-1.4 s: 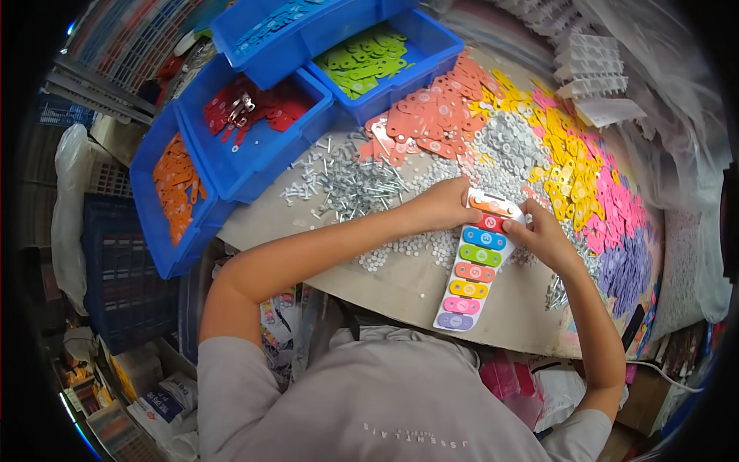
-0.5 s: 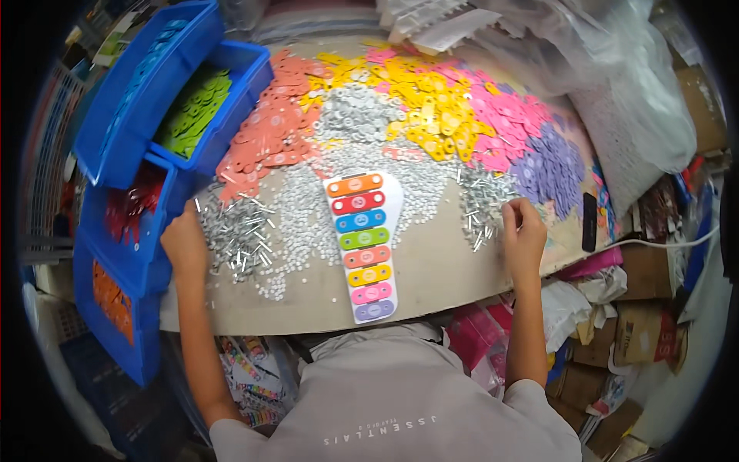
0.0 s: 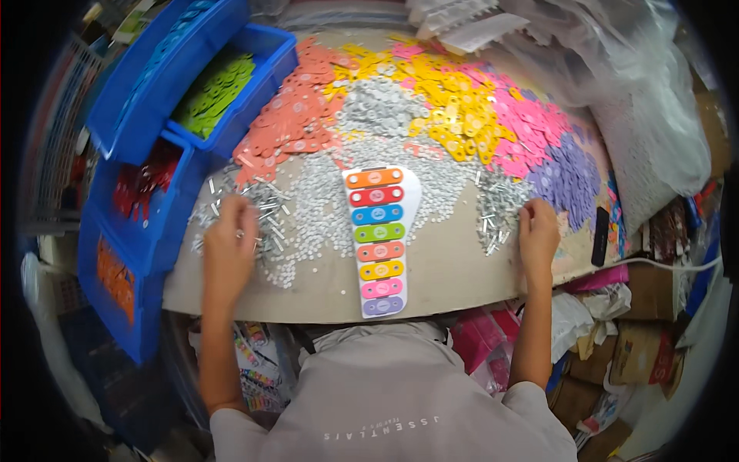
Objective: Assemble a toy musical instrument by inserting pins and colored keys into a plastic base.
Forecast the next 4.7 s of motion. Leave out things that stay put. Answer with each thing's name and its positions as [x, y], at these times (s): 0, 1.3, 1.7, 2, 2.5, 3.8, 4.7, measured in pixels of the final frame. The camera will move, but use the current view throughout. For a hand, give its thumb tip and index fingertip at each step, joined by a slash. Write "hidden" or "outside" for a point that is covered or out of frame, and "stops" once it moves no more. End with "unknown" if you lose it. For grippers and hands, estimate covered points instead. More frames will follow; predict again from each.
left hand: [250, 213]/[246, 211] [378, 214]/[359, 195] [377, 210]/[359, 192] [283, 202]/[280, 199] [199, 223]/[197, 220] [358, 236]/[362, 233] [381, 230]/[368, 215]
right hand: [525, 210]/[528, 210] [403, 207]/[414, 178] [402, 208]/[414, 179] [431, 194]/[434, 177] [467, 201]/[465, 200] [413, 228]/[417, 223] [406, 227]/[413, 234]

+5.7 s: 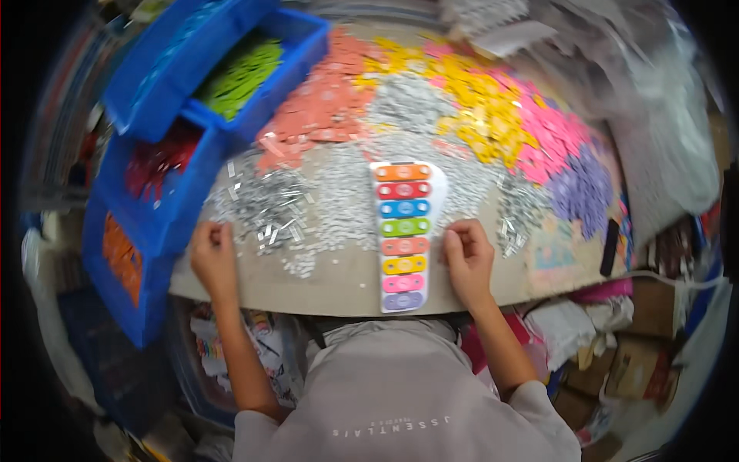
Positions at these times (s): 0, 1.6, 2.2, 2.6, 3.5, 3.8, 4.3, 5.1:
left hand: [225, 225]/[219, 229] [391, 250]/[387, 237] [400, 244]/[384, 223] [400, 244]/[384, 223] [218, 226]/[216, 222] [226, 221]/[222, 216] [268, 230]/[267, 227] [398, 265]/[382, 242]
right hand: [452, 231]/[452, 232] [432, 245]/[433, 247] [415, 246]/[422, 260] [418, 242]/[420, 256] [549, 211]/[551, 210] [484, 235]/[486, 231] [437, 263]/[439, 259] [425, 263]/[436, 259]

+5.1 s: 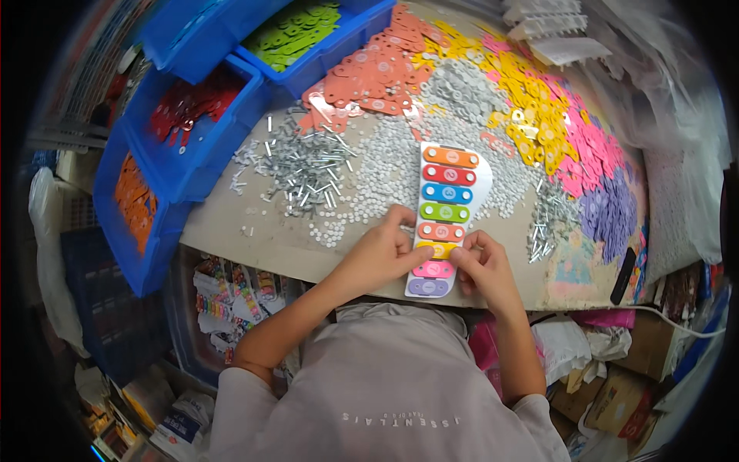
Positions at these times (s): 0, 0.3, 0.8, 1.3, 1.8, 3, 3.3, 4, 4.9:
left hand: [426, 250]/[413, 224] [434, 250]/[420, 223] [435, 245]/[418, 237] [266, 173]/[267, 166] [254, 173]/[251, 169] [420, 270]/[414, 240] [427, 274]/[422, 238] [407, 255]/[406, 236] [271, 209]/[272, 208]
right hand: [453, 252]/[463, 250] [452, 253]/[452, 240] [453, 248]/[448, 232] [478, 243]/[480, 243] [576, 232]/[579, 229] [450, 277]/[456, 273] [448, 273]/[461, 268] [454, 264]/[454, 273] [566, 221]/[570, 218]

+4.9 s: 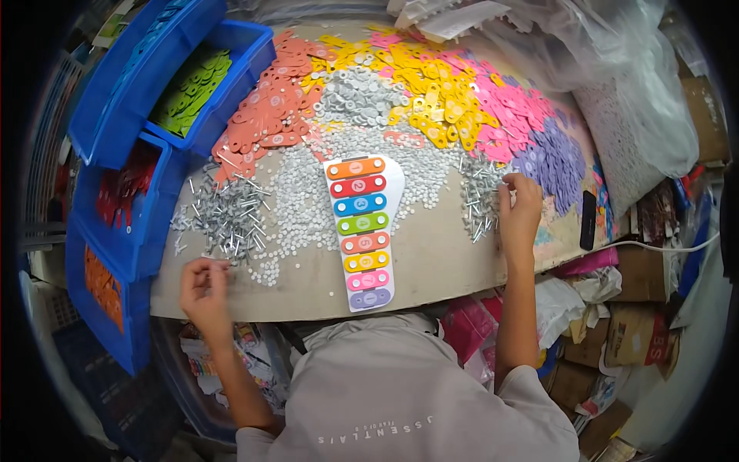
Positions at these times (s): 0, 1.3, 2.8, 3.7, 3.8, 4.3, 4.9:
toy xylophone with colored keys: [364, 231] [372, 226] [367, 209] [189, 302] [182, 320] hidden hidden
left hand: [213, 263]/[214, 262] [363, 300]/[346, 269] [365, 313]/[325, 258] [188, 302]/[195, 310] [190, 315]/[192, 320] [268, 313]/[269, 314] [328, 279]/[326, 280]
right hand: [504, 187]/[507, 183] [421, 275]/[419, 273] [383, 311]/[384, 293] [346, 261]/[350, 261] [338, 266]/[342, 266] [331, 279]/[333, 274] [442, 40]/[445, 29]

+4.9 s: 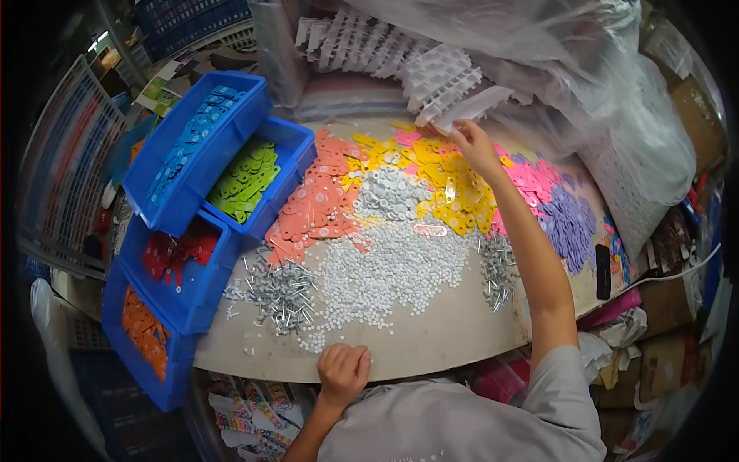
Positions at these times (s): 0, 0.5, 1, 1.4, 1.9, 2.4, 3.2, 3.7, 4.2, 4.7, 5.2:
white plastic xylophone base: [473, 109] [488, 110] [441, 277] [396, 330] stops
left hand: [364, 353]/[363, 353] [362, 353]/[360, 353] [361, 348]/[338, 333] [386, 354]/[376, 333] [385, 331]/[372, 313] [294, 318]/[291, 315] [356, 303]/[353, 297] [378, 289]/[377, 283] [386, 289]/[385, 283] [416, 331]/[412, 308] [173, 277]/[185, 277]
right hand: [450, 134]/[451, 122] [501, 109]/[510, 111] [472, 226]/[465, 206] [404, 280]/[405, 268] [492, 301]/[496, 300] [465, 292]/[465, 289] [403, 286]/[388, 274] [441, 293]/[436, 280] [494, 299]/[497, 299] [438, 324]/[440, 321] [439, 313]/[439, 308]

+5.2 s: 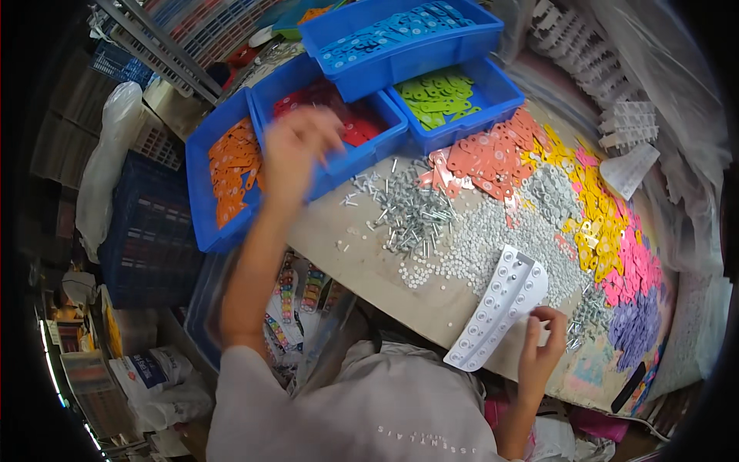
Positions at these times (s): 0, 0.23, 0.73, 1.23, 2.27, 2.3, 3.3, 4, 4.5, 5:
left hand: [326, 128]/[339, 136] [248, 42]/[258, 38] [376, 220]/[374, 215] [387, 227]/[389, 216] [489, 303]/[490, 293] [488, 302]/[489, 293] [477, 330]/[491, 306] [418, 254]/[416, 249] [464, 311]/[463, 303] [472, 322]/[473, 314]
right hand: [534, 320]/[535, 316] [570, 325]/[573, 321] [581, 344]/[583, 349] [578, 344]/[577, 351] [507, 298]/[511, 292] [509, 299]/[513, 293] [570, 341]/[570, 342] [496, 326]/[501, 324] [488, 326]/[492, 322] [565, 340]/[570, 348]

